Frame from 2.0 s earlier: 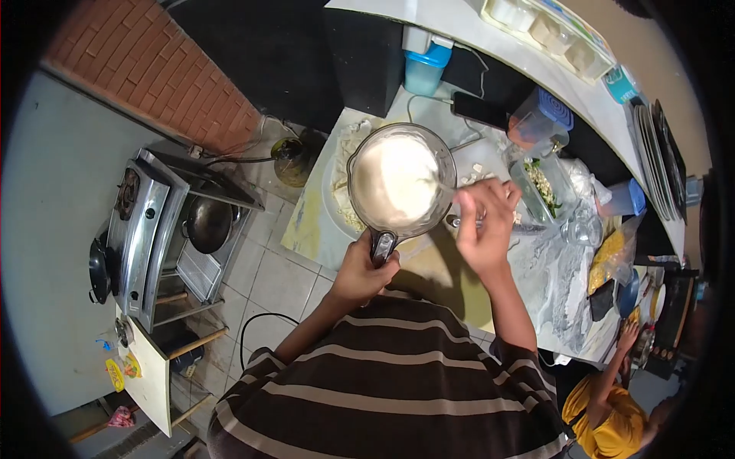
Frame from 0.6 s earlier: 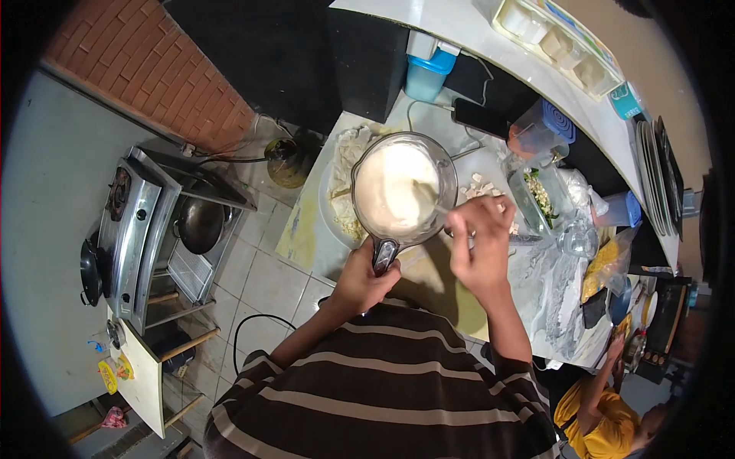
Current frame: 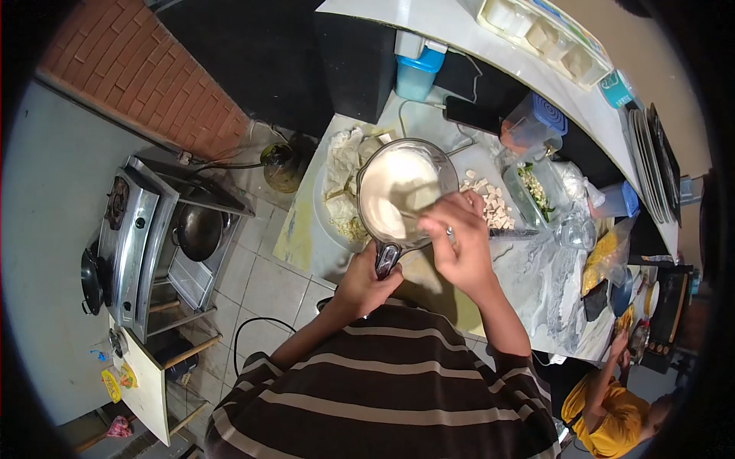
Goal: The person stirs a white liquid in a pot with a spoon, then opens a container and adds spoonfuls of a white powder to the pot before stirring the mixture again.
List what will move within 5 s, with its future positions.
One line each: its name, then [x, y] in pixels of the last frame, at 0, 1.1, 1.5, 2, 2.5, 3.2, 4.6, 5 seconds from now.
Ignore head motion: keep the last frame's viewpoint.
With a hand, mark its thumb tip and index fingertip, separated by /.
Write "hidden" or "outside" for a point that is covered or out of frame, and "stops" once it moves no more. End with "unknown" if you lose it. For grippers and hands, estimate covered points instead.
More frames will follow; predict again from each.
metal spoon: [416, 217] [430, 209] [428, 203] [416, 196] [440, 196] [440, 210] [436, 225] [426, 221]
right hand: [429, 224]/[427, 223] [444, 205]/[444, 206] [435, 207]/[434, 204] [427, 207]/[425, 208] [455, 193]/[457, 196] [459, 199]/[459, 199] [445, 232]/[447, 232] [441, 228]/[437, 230]

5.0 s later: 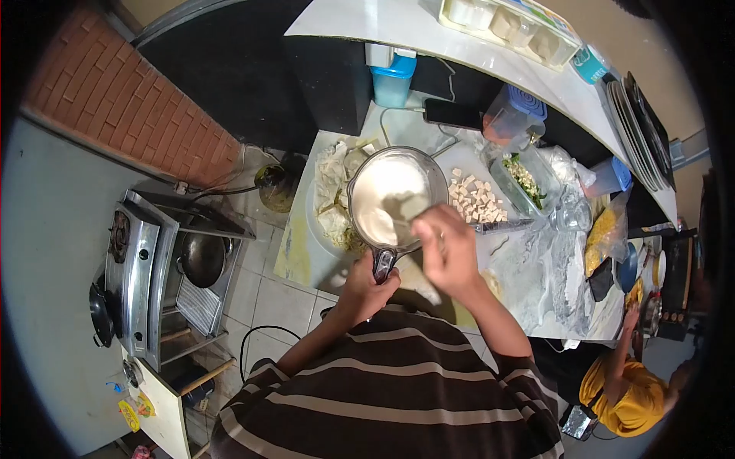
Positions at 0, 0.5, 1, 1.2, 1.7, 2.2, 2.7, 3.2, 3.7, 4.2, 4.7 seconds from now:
metal spoon: [408, 224] [419, 206] [406, 216] [436, 206] [427, 214] [438, 217] [417, 217] [433, 205] [415, 215] [443, 197] [424, 217]
right hand: [423, 228]/[419, 231] [429, 210]/[430, 211] [421, 219]/[420, 220] [449, 203]/[447, 208] [437, 212]/[437, 214] [448, 222]/[449, 222] [433, 217]/[431, 219] [450, 208]/[450, 213] [426, 216]/[425, 218] [454, 194]/[452, 197] [441, 219]/[437, 223]

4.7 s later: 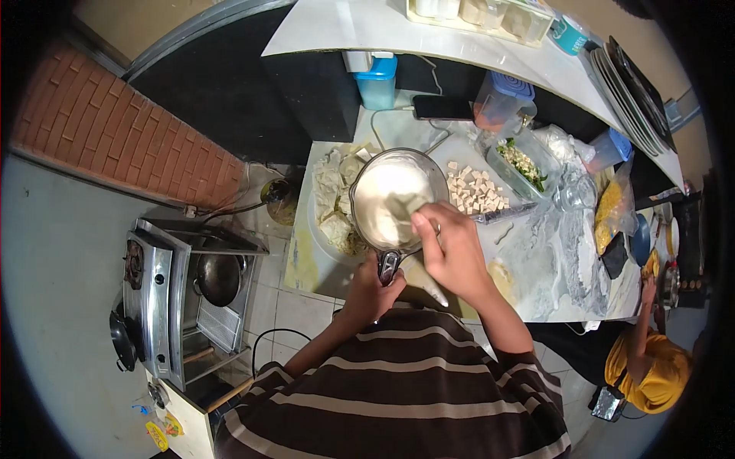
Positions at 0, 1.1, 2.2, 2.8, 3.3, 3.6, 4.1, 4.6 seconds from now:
small metal saucepan with black handle: [399, 202] [408, 200] [419, 218] [417, 212] [415, 217] [419, 221] [430, 231] [425, 230]
metal spoon: [411, 215] [447, 199] [438, 234] [452, 235] [449, 237] [452, 241] [461, 253] [456, 246]
left hand: [400, 274]/[386, 268] [406, 269]/[393, 265] [412, 281]/[406, 268] [407, 278]/[403, 269] [404, 281]/[401, 271] [406, 287]/[402, 277] [407, 295]/[404, 285] [405, 293]/[403, 282]
right hand: [428, 214]/[426, 219] [458, 195]/[455, 203] [446, 224]/[438, 215] [476, 218]/[445, 201] [492, 226]/[463, 215] [473, 222]/[448, 208] [494, 219]/[479, 213] [492, 212]/[465, 209]

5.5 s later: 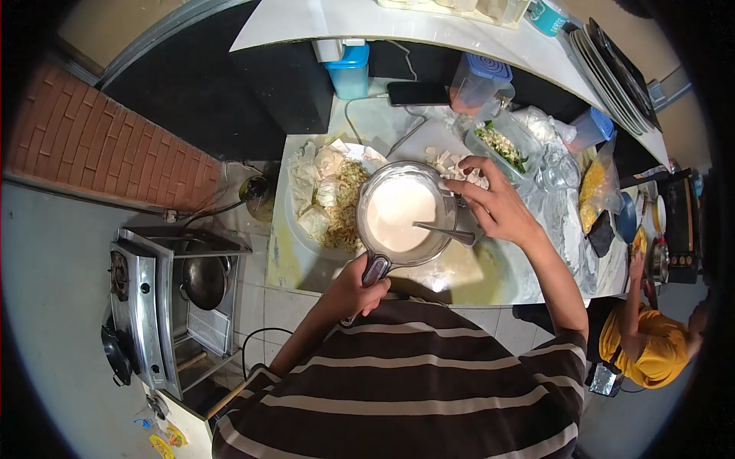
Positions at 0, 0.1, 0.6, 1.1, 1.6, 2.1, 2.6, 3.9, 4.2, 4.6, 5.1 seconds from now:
small metal saucepan with black handle: [405, 216] [405, 214] [394, 204] [387, 197] [378, 194] [408, 201] [425, 206] [493, 219] [508, 211] [511, 197] [503, 200]
metal spoon: [440, 231] [441, 230] [429, 219] [424, 211] [415, 207] [440, 219] [437, 214] [541, 224] [552, 235] [553, 220] [536, 212]
left hand: [391, 284]/[387, 273] [391, 284]/[387, 273] [383, 276]/[379, 266] [378, 270]/[372, 260] [370, 266]/[364, 263] [397, 273]/[389, 265] [410, 276]/[400, 268] [474, 291]/[465, 279] [492, 279]/[482, 264] [508, 265]/[491, 254] [503, 265]/[488, 251]
right hand: [474, 200]/[452, 185] [475, 199]/[458, 183] [643, 368]/[675, 331] unknown

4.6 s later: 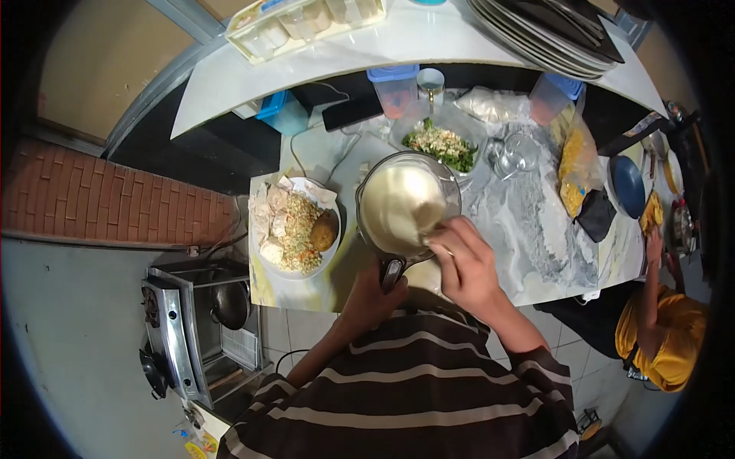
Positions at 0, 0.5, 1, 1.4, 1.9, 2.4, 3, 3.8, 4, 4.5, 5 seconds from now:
small metal saucepan with black handle: [408, 208] [403, 212] [410, 216] [410, 217] [410, 215] [395, 215] [390, 215] [380, 220] [380, 223] [370, 224] [366, 223]
metal spoon: [421, 234] [407, 226] [447, 211] [437, 216] [405, 244] [400, 206] [390, 225] [388, 238] [391, 221] [375, 244] [359, 232]
left hand: [405, 282]/[393, 270] [405, 281]/[393, 267] [409, 287]/[397, 273] [409, 287]/[398, 269] [414, 285]/[405, 270] [402, 284]/[392, 267] [398, 282]/[388, 266] [392, 286]/[380, 274] [392, 290]/[381, 276] [388, 290]/[378, 279] [385, 288]/[375, 274]
right hand: [440, 247]/[435, 240] [431, 243]/[416, 224] [461, 224]/[452, 215] [467, 241]/[454, 226] [437, 260]/[420, 245] [429, 224]/[411, 209] [405, 236]/[395, 232] [408, 239]/[401, 239] [408, 228]/[403, 228] [387, 253]/[385, 255] [378, 238]/[370, 234]

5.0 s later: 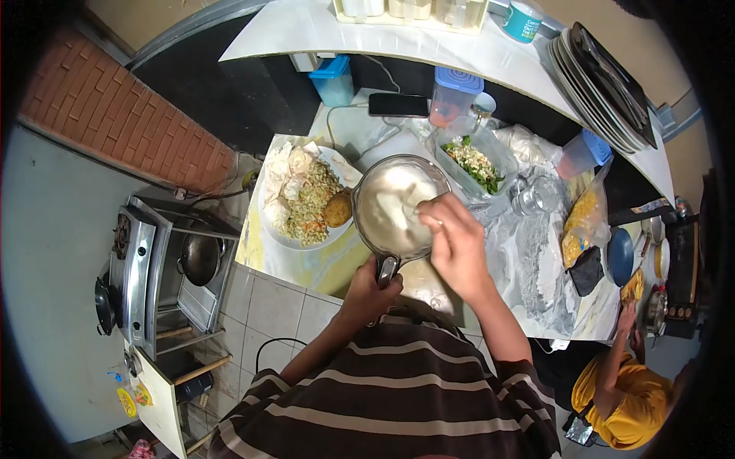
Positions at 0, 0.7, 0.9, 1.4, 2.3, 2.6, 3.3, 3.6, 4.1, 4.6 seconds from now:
metal spoon: [415, 210] [436, 212] [414, 223] [427, 210] [438, 209] [444, 203] [441, 193] [434, 205] [420, 230] [418, 215]
right hand: [431, 221]/[425, 215] [451, 223]/[449, 220] [427, 229]/[423, 229] [442, 211]/[438, 209] [451, 213]/[446, 209] [465, 204]/[459, 205] [459, 200]/[453, 196] [455, 211]/[448, 208] [441, 230]/[431, 223] [436, 213]/[432, 218]

